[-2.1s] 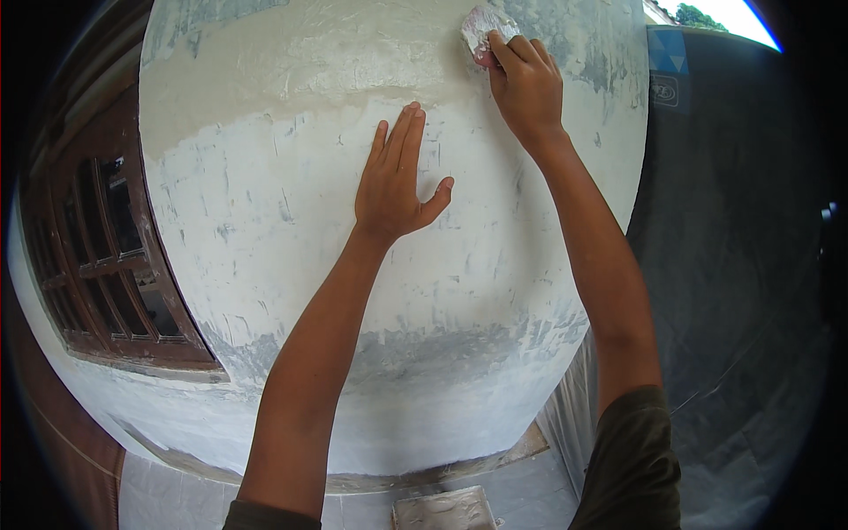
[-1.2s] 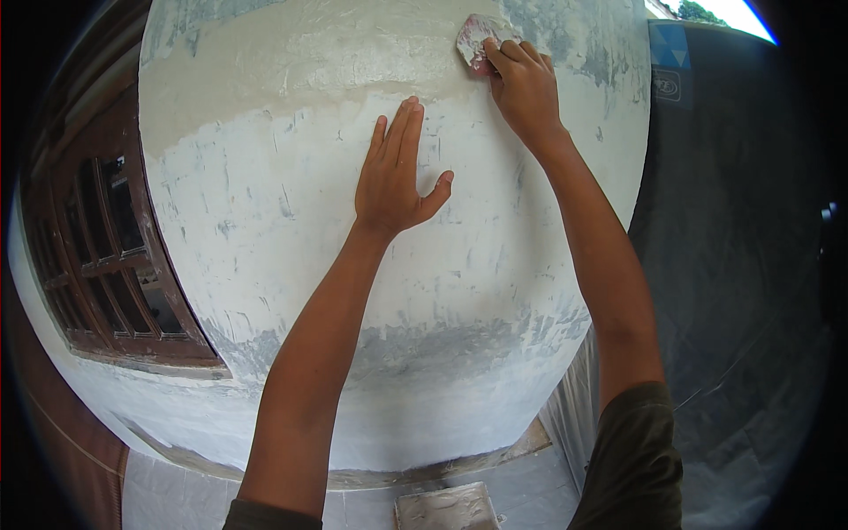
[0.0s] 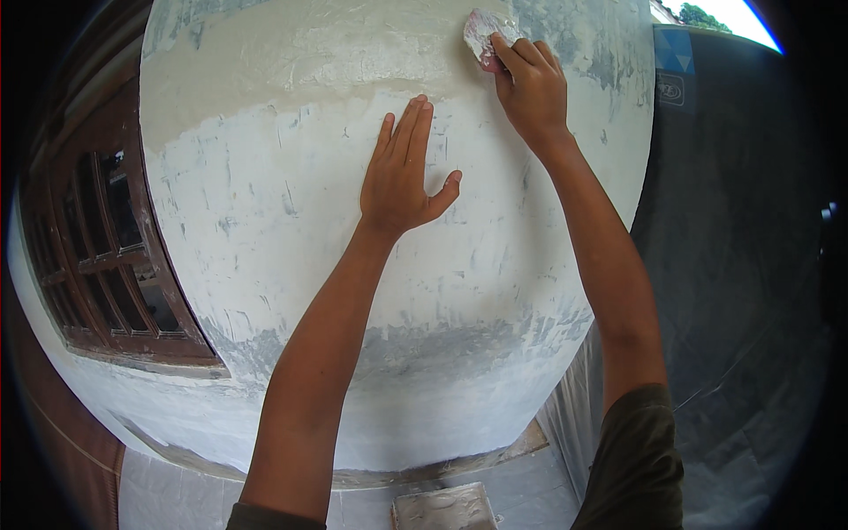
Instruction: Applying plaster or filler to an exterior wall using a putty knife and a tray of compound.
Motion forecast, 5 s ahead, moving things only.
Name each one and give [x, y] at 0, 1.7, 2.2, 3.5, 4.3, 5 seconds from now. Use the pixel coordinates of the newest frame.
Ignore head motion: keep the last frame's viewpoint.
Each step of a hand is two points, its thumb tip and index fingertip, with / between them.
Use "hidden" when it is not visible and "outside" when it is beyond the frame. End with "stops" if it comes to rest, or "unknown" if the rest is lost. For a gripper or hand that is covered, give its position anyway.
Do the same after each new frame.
plaster-covered red putty scraper: [490, 38] [495, 36] [501, 79] [513, 42] [539, 25] [513, 40]
right hand: [497, 65]/[491, 42] [504, 60]/[496, 32] [512, 109]/[505, 81] [535, 64]/[523, 41] [560, 34]/[563, 28] [511, 52]/[519, 58]

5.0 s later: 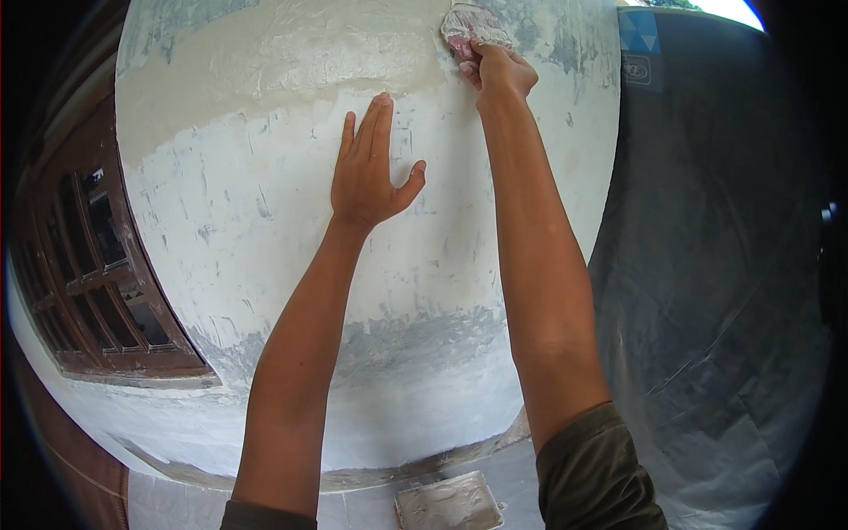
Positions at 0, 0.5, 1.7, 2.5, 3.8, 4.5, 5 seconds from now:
plaster-covered red putty scraper: [474, 32] [483, 71] [451, 9] [465, 59] [451, 78] [443, 17] [437, 16]
right hand: [472, 43]/[481, 49] [485, 83]/[492, 86] [466, 27]/[461, 10] [473, 96]/[464, 68] [458, 115]/[445, 87] [448, 42]/[437, 19] [448, 41]/[437, 15]

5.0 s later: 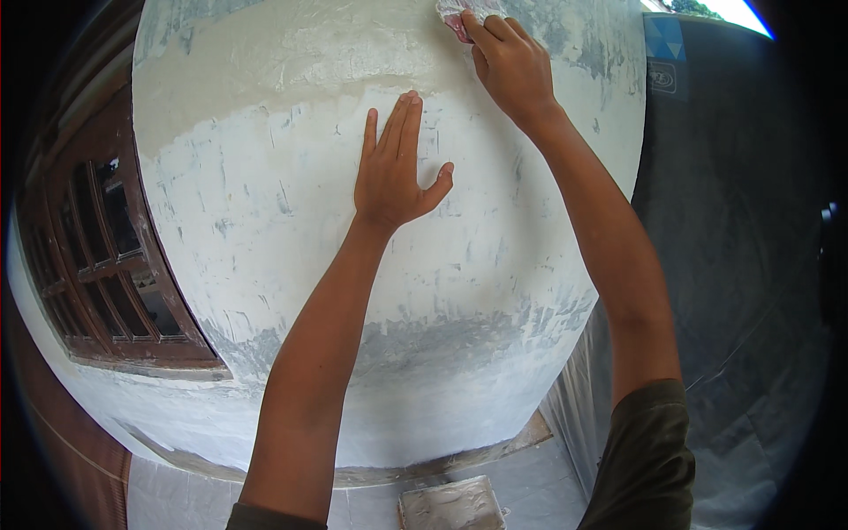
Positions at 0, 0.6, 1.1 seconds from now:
plaster-covered red putty scraper: [465, 15] [458, 27] [449, 59]
right hand: [476, 41]/[464, 14] [468, 64]/[456, 36] [459, 91]/[445, 65]

